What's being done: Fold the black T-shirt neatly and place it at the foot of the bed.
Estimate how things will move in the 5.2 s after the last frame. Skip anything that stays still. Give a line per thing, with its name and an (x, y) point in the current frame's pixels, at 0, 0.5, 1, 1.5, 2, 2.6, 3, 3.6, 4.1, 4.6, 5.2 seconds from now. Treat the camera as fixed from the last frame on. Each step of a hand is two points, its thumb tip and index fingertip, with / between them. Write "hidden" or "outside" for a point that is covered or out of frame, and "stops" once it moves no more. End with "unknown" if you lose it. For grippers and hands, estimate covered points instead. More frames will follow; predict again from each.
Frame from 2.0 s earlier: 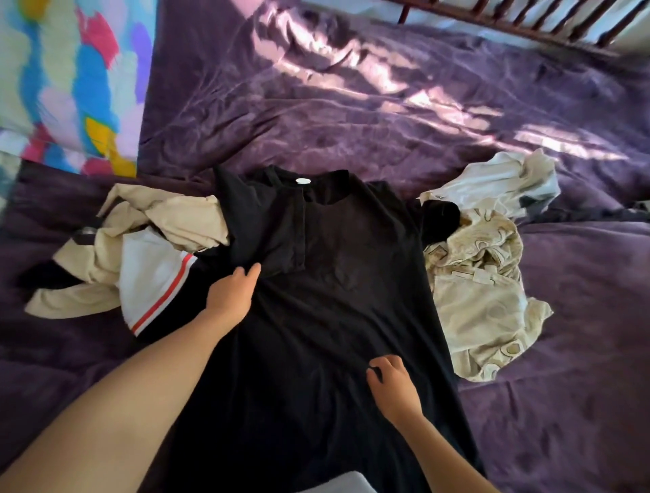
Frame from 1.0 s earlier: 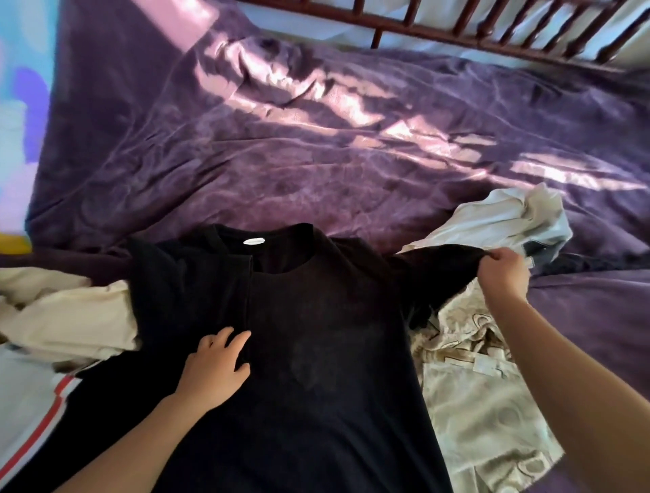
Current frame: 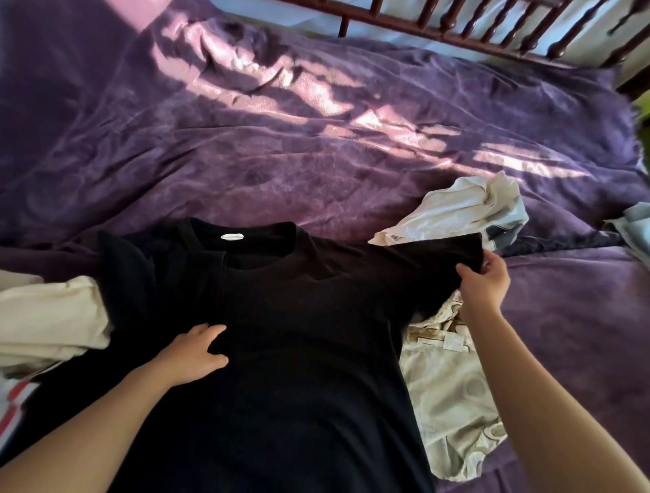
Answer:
black T-shirt: (264, 391) (262, 395) (271, 393) (262, 395) (255, 399) (242, 389) (240, 398) (249, 383) (232, 368) (246, 443) (249, 433)
left hand: (228, 356)/(225, 320) (227, 356)/(225, 319) (226, 359)/(226, 320) (225, 354)/(227, 321) (316, 295)/(291, 282) (313, 267)/(316, 265) (243, 311)/(239, 283) (183, 281)/(169, 252) (113, 243)/(109, 228) (17, 465)/(59, 448) (118, 349)/(137, 325)
right hand: (460, 266)/(476, 250) (423, 293)/(435, 293) (476, 290)/(476, 281) (328, 347)/(320, 329) (341, 365)/(344, 351) (334, 336)/(356, 333) (292, 380)/(296, 367) (331, 278)/(337, 268) (346, 252)/(355, 231) (385, 408)/(370, 379) (357, 322)/(353, 311)

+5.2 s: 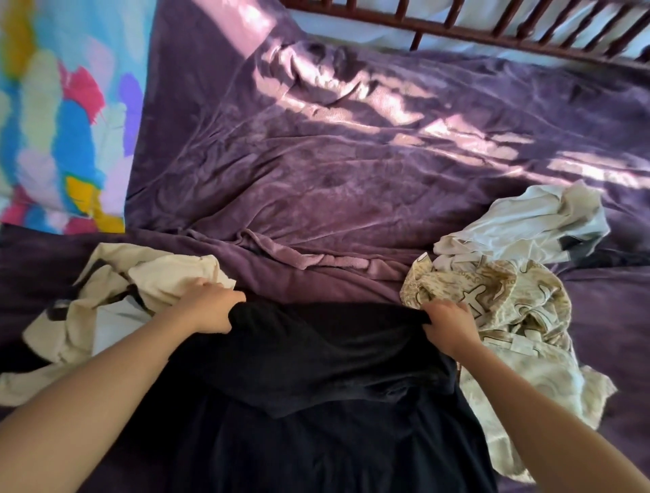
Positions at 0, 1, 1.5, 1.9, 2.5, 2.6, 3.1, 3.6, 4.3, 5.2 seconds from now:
black T-shirt: (325, 401) outside outside outside outside outside outside outside outside hidden
left hand: (229, 316)/(240, 299) (265, 472)/(261, 420) outside outside outside outside outside outside outside unknown
right hand: (425, 316)/(420, 306) (423, 439)/(412, 390) outside outside outside outside outside outside outside unknown

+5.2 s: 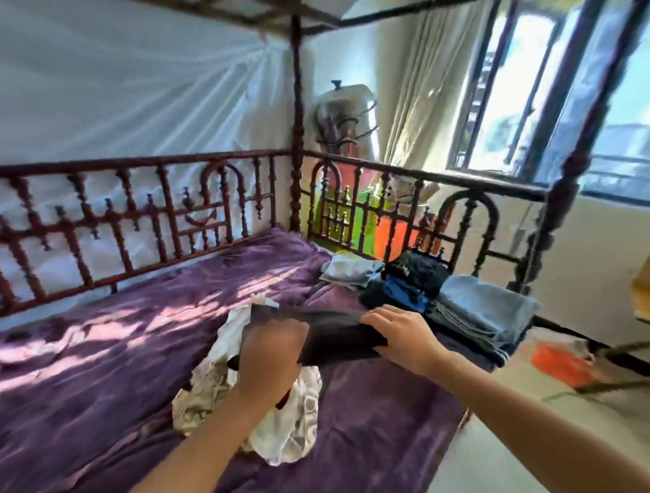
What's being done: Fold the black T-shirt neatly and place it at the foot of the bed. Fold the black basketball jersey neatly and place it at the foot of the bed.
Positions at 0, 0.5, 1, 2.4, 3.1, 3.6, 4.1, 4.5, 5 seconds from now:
black T-shirt: (323, 335) (446, 327) (426, 310) (352, 265) (347, 262) stops
left hand: (290, 364)/(301, 325) (458, 314)/(476, 298) (420, 315)/(439, 282) (338, 273)/(327, 259) (362, 285)/(341, 261) outside outside outside unknown
right hand: (375, 360)/(362, 328) (517, 343)/(517, 311) (481, 317)/(475, 297) (368, 253)/(360, 250) (370, 235)/(354, 222) (454, 415)/(431, 429) (337, 477)/(283, 491) outside outside

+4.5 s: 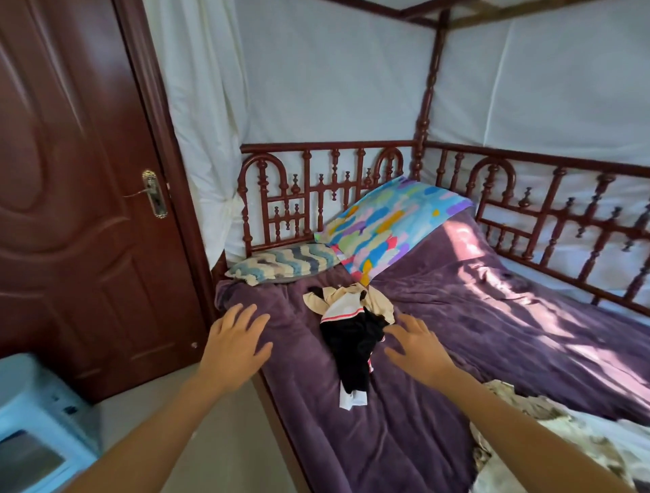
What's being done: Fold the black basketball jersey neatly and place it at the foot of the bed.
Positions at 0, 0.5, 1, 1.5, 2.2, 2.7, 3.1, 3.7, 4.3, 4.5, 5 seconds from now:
black basketball jersey with white sleeves: (351, 344) (351, 344) (351, 344) (351, 344) (351, 338) (349, 347) (346, 352) (344, 290) (365, 218) (372, 226) (405, 252)
left hand: (268, 349)/(263, 320) (224, 281)/(224, 261) (230, 306)/(227, 309) (269, 274)/(268, 272) (322, 298)/(327, 299) (346, 303)/(356, 302) (351, 310)/(351, 316) (345, 240)/(346, 241) (371, 110)/(375, 110) (385, 125)/(400, 99) (392, 185)/(405, 184)
right hand: (383, 344)/(379, 320) (323, 302)/(324, 286) (328, 339)/(336, 329) (336, 322)/(348, 318) (346, 327)/(359, 330) (359, 324)/(374, 325) (354, 329)/(357, 333) (366, 253)/(361, 247) (403, 109)/(392, 109) (405, 108)/(394, 108) (458, 82)/(449, 84)

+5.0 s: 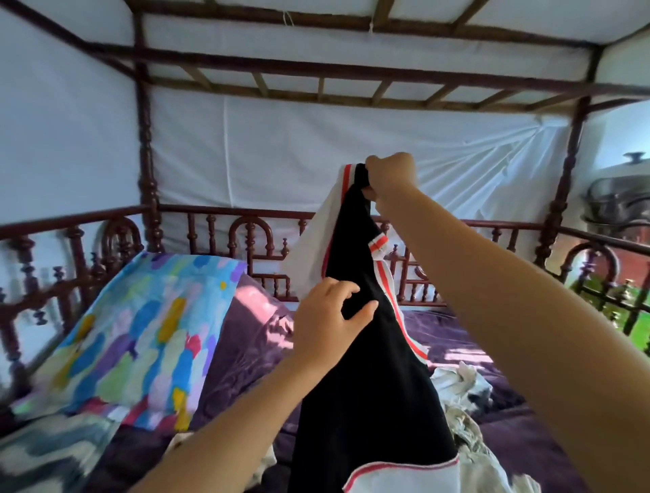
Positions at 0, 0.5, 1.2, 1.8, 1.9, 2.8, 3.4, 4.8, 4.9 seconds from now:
black basketball jersey with white sleeves: (366, 371) (366, 323) (346, 350) (306, 352) (310, 347) (400, 354) (350, 464) (317, 465) (319, 467)
left hand: (377, 302)/(359, 290) (379, 189)/(372, 201) (352, 187)/(359, 194) (317, 193)/(325, 197) (316, 193)/(320, 195) (259, 234)/(261, 230) (253, 368)/(239, 364) outside outside
right hand: (369, 167)/(375, 170) (410, 111)/(423, 104) (368, 224)/(365, 228) (330, 223)/(326, 228) (332, 206)/(336, 217) (529, 139)/(521, 151) (451, 318)/(454, 323) outside outside

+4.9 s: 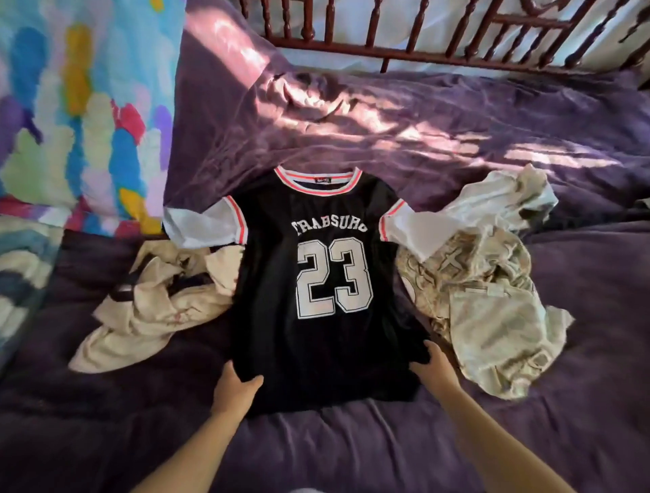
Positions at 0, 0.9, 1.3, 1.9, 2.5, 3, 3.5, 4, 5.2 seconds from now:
black basketball jersey with white sleeves: (325, 290) (334, 310) (327, 364) (327, 396) (322, 393) (327, 368) (343, 376) (322, 366) (324, 341)
left hand: (263, 377)/(234, 362) (207, 382)/(214, 381) outside outside (242, 405)/(224, 382) (286, 377)/(272, 362) (300, 386)/(288, 373) (245, 363)/(231, 352) (303, 311)/(299, 285)
right hand: (409, 366)/(424, 343) (455, 367)/(452, 366) outside outside (430, 410)/(421, 417) (420, 285)/(420, 292) (469, 269)/(471, 263) (375, 370)/(361, 340) (364, 309)/(367, 291)

